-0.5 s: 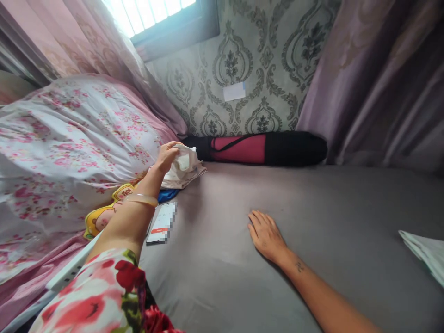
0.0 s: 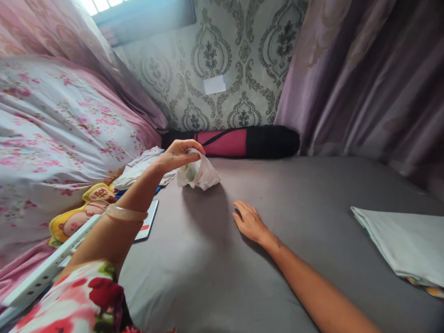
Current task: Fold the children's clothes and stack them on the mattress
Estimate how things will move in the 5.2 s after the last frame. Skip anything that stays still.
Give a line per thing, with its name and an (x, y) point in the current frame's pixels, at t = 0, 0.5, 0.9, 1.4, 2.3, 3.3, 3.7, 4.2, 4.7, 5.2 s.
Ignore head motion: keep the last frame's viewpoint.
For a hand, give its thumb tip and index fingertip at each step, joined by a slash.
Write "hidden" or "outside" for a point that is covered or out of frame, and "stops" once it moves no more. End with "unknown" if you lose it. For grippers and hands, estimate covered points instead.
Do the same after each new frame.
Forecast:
white long-sleeved baby shirt with bear print: (198, 172) (215, 185) (227, 188) (273, 200) (271, 215) (271, 205) (270, 205) (263, 203) (249, 185) (248, 187)
left hand: (201, 158)/(204, 155) (225, 164)/(223, 159) (226, 155)/(223, 153) (257, 179)/(255, 172) (274, 180)/(269, 191) (248, 189)/(248, 179) (250, 183)/(251, 182) (239, 170)/(239, 172) (217, 156)/(215, 161) (200, 137)/(199, 134)
right hand: (235, 213)/(231, 204) (237, 199)/(239, 183) (257, 183)/(256, 185) (293, 178)/(292, 183) (272, 192)/(269, 192) (292, 178)/(291, 185) (293, 178)/(292, 185) (290, 180)/(286, 184) (289, 161)/(284, 162) (303, 145)/(298, 143)

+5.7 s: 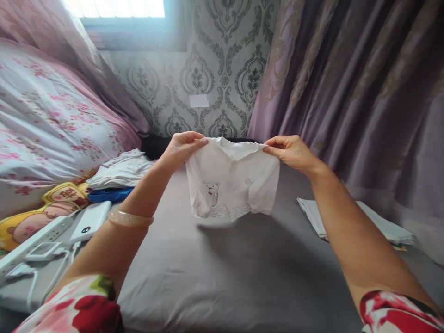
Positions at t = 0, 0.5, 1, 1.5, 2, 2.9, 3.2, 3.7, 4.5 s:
white long-sleeved baby shirt with bear print: (231, 180) (239, 172) (237, 198) (231, 175) (230, 177) (230, 170) (230, 167) (231, 183) (230, 177)
left hand: (207, 140)/(205, 142) (209, 142)/(206, 145) (218, 149)/(216, 152) (209, 142)/(208, 145) (209, 140)/(208, 143) unknown
right hand: (261, 148)/(262, 149) (264, 138)/(264, 146) (266, 151)/(264, 156) (261, 151)/(261, 154) (255, 147)/(256, 150) (249, 138)/(251, 141) (253, 134)/(256, 136) (253, 153)/(257, 153) (256, 149)/(254, 153)

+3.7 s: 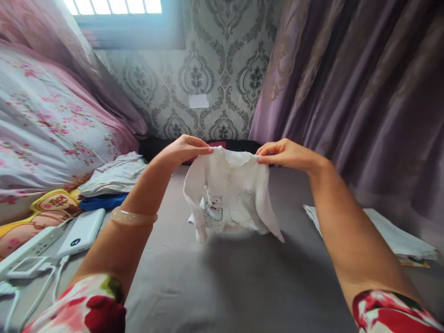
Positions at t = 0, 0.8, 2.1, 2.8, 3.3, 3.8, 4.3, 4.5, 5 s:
white long-sleeved baby shirt with bear print: (232, 191) (231, 185) (225, 250) (229, 252) (227, 224) (226, 218) (226, 220) (226, 219) (228, 214)
right hand: (257, 158)/(261, 158) (260, 154)/(258, 158) (284, 172)/(275, 167) (244, 202)/(246, 204) (241, 187)/(243, 188) (239, 183)/(240, 183) (237, 181)/(237, 182) (237, 180)/(237, 182) (257, 180)/(255, 191)

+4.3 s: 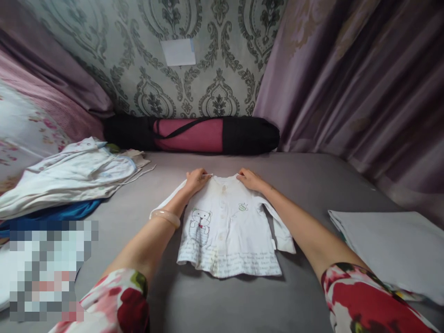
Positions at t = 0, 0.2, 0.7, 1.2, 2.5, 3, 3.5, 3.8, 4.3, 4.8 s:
left hand: (210, 175)/(207, 176) (210, 176)/(206, 176) (244, 187)/(248, 183) (252, 191)/(250, 183) (273, 206)/(262, 187) (275, 209)/(263, 184) (295, 213)/(290, 211) (293, 212)/(290, 211) (293, 215)/(295, 214) (294, 217)/(296, 218)
right hand: (238, 176)/(238, 177) (238, 175)/(238, 177) (266, 176)/(263, 191) (289, 195)/(288, 197) (311, 200)/(309, 196) unknown

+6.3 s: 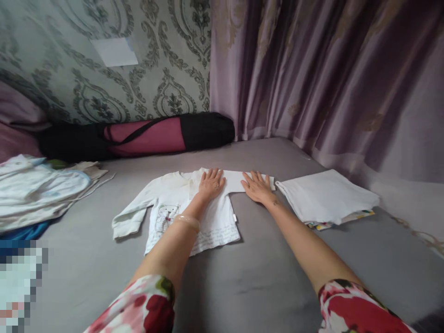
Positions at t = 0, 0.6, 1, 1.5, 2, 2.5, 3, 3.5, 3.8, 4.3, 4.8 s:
left hand: (225, 179)/(223, 171) (159, 185)/(159, 181) (132, 198)/(131, 201) (132, 217)/(124, 218) (100, 203)/(106, 197) (83, 212)/(84, 209) (107, 207)/(104, 214) (89, 203)/(93, 204) (89, 205)/(93, 206) (86, 205)/(91, 205) (97, 196)/(96, 196)
right hand: (243, 181)/(244, 173) (229, 178)/(229, 170) (197, 180)/(204, 170) (178, 176)/(176, 174) (158, 184)/(162, 177) (154, 186)/(159, 178) (160, 177)/(160, 178) (162, 176)/(160, 176) (156, 182)/(159, 178) (140, 195)/(153, 179) unknown

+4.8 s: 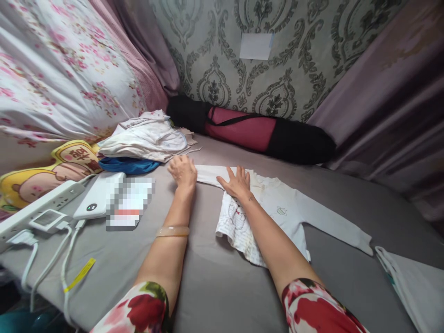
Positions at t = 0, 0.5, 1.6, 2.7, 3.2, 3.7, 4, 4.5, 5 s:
left hand: (193, 162)/(190, 161) (221, 173)/(215, 167) (210, 170)/(206, 164) (228, 247)/(220, 229) (224, 225)/(222, 217) (209, 225)/(213, 221) (205, 230)/(210, 228) (213, 214)/(209, 216) (218, 218)/(209, 223)

